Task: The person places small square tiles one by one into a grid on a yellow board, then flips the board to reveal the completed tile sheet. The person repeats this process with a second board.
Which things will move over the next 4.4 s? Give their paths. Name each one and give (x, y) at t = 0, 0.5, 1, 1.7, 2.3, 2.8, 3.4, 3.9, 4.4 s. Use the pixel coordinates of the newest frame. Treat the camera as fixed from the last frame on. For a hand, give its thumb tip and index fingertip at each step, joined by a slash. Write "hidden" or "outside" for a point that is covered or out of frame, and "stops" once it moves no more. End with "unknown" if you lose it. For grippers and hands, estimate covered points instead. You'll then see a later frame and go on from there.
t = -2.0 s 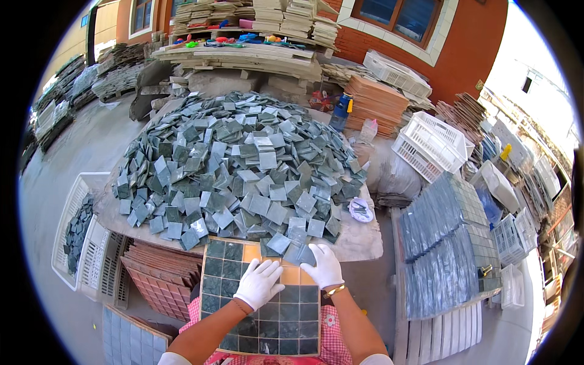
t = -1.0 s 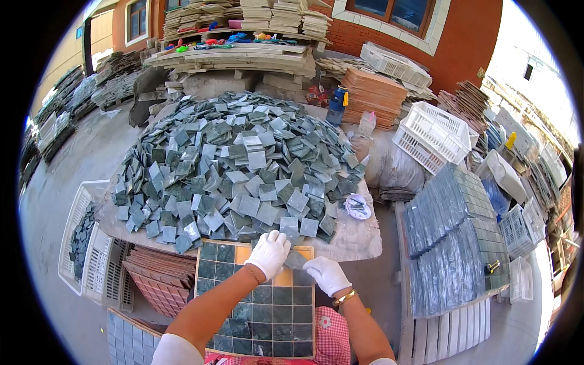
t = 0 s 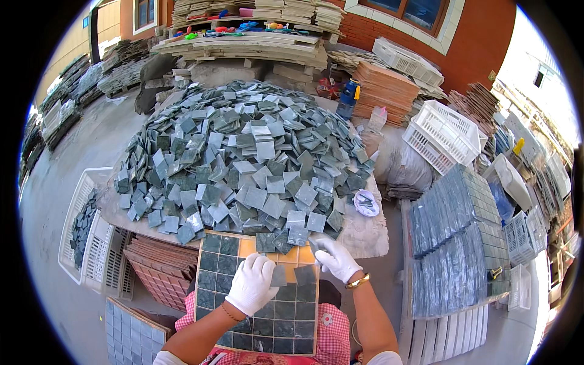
small square gray-green tile: (277, 276) (279, 294) (280, 295) (280, 296) (283, 302) (281, 306) stops
small square gray-green tile: hidden (266, 272) (266, 272) (266, 272) (266, 272) (287, 261) (287, 273) hidden hidden
small square gray-green tile: (266, 242) (266, 242) (266, 242) (266, 242) (266, 242) (266, 242) (266, 242) (266, 240) (287, 242)
left hand: (273, 284)/(272, 267) (278, 304)/(279, 285) (278, 305)/(279, 286) (280, 306)/(281, 286) (283, 312)/(285, 294) (283, 317)/(284, 298) unknown
right hand: (314, 253)/(313, 250) (309, 257)/(311, 244) (308, 262)/(309, 247) (307, 287)/(302, 266) (292, 283)/(289, 259) (299, 255)/(294, 251) (291, 269)/(295, 256) (272, 249)/(272, 228) (316, 233)/(284, 236)

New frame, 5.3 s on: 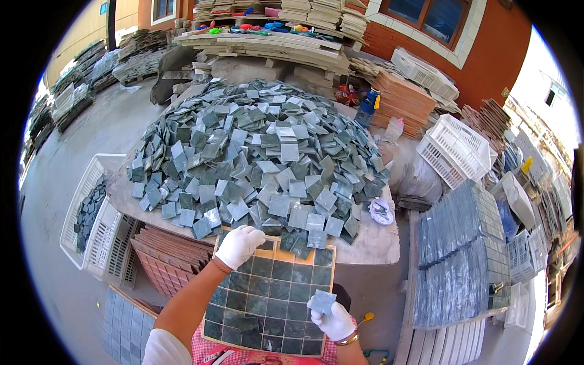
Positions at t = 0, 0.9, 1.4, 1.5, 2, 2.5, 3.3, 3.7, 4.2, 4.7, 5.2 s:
small square gray-green tile: (322, 302) (313, 303) (279, 313) hidden hidden hidden hidden hidden hidden hidden hidden
small square gray-green tile: hidden hidden hidden hidden hidden (318, 245) (326, 245) (325, 271) hidden hidden hidden
left hand: (262, 245)/(261, 239) (270, 276)/(264, 250) (264, 268)/(264, 251) (262, 269)/(263, 251) (291, 253)/(289, 238) (281, 265)/(285, 250) (303, 265)/(305, 245) (297, 280)/(299, 254) (283, 278)/(274, 251) (232, 307)/(237, 288) (257, 340)/(259, 317)
right hand: (338, 305)/(317, 295) (327, 305)/(306, 298) (278, 322)/(280, 304) (281, 305)/(288, 285) (306, 271)/(311, 252) (301, 273)/(302, 256) (325, 254)/(337, 236) (322, 279)/(332, 261) (323, 273)/(335, 253) (249, 317)/(245, 290) (278, 352)/(263, 340)

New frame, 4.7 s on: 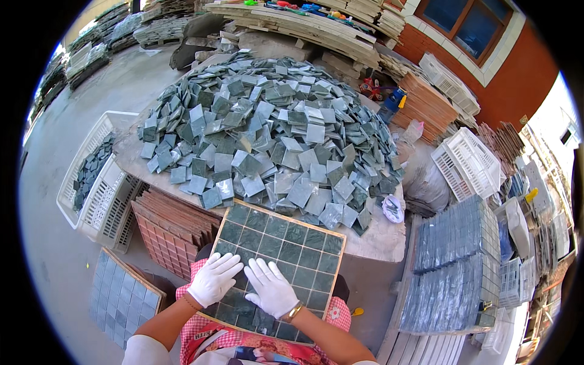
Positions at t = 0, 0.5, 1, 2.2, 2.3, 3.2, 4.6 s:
small square gray-green tile: hidden hidden (220, 303) (137, 218) (103, 163) hidden hidden
left hand: (232, 284)/(240, 265) (253, 321)/(259, 298) (229, 310)/(222, 292) (131, 220)/(131, 209) (88, 180)/(94, 175) (214, 279)/(212, 264) (247, 167)/(233, 141)
right hand: (248, 296)/(248, 268) (272, 336)/(259, 322) (265, 322)/(270, 315) (274, 302)/(274, 289) (266, 305)/(270, 288) (269, 240)/(267, 218) (265, 211)/(265, 185)

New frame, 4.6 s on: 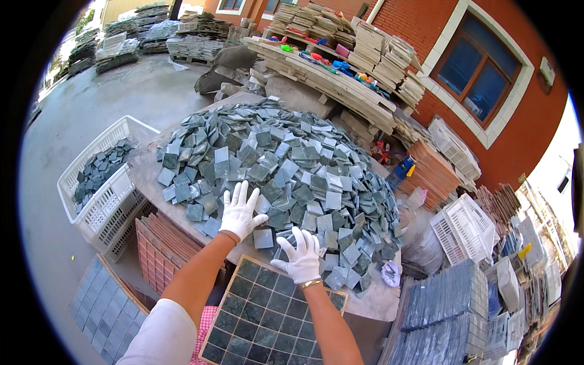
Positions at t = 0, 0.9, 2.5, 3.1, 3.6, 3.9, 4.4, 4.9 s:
yellow grid board: (274, 319) (278, 316) (322, 339) hidden hidden hidden hidden hidden
reddish-orange grid board: hidden (164, 260) (214, 314) (270, 328) (276, 323) (274, 322) (275, 317) (271, 326)
left hand: (265, 217)/(256, 190) (190, 282)/(187, 268) (128, 298)/(143, 301) (206, 329)/(199, 330) (214, 318)/(207, 321) (217, 321)/(201, 321) (230, 295)/(235, 295) (228, 306)/(229, 306)
right hand: (276, 262)/(282, 239) (349, 305)/(354, 298) outside/(272, 353) outside outside outside (319, 332)/(313, 328) (322, 342)/(315, 339)

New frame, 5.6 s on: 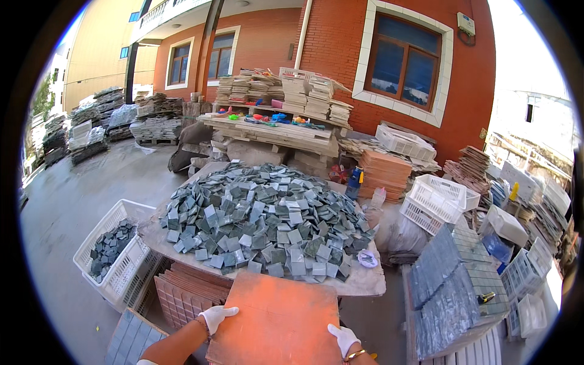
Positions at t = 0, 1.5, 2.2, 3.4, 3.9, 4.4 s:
yellow grid board: hidden (279, 319) (279, 323) (332, 164) (293, 211) (292, 210)
left hand: (237, 310)/(239, 314) (253, 303)/(242, 282) (246, 322)/(235, 302) (248, 329)/(240, 309) (268, 328)/(258, 306) (252, 317)/(241, 297)
right hand: (327, 325)/(325, 329) (315, 298)/(323, 280) (321, 308)/(332, 289) (331, 205)/(335, 196) (290, 240)/(291, 222) (266, 321)/(283, 295)

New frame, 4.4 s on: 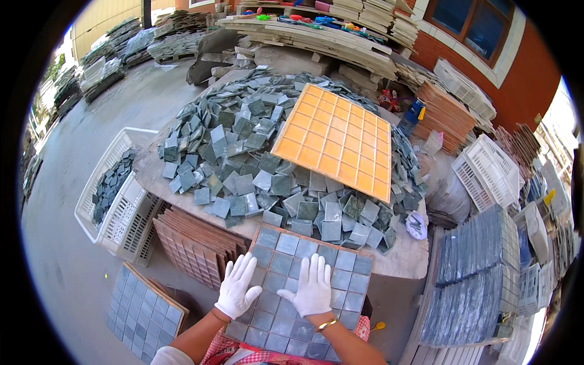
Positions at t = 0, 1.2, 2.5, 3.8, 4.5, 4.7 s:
left hand: (263, 289)/(253, 259) (288, 268)/(288, 242) (280, 286)/(273, 254) (280, 330)/(276, 300) (270, 330)/(259, 298) (293, 350)/(298, 321)
right hand: (280, 291)/(308, 259) (296, 286)/(317, 262) (307, 282)/(337, 256) (333, 291)/(354, 272) (310, 328)/(330, 303) (288, 322)/(292, 302)

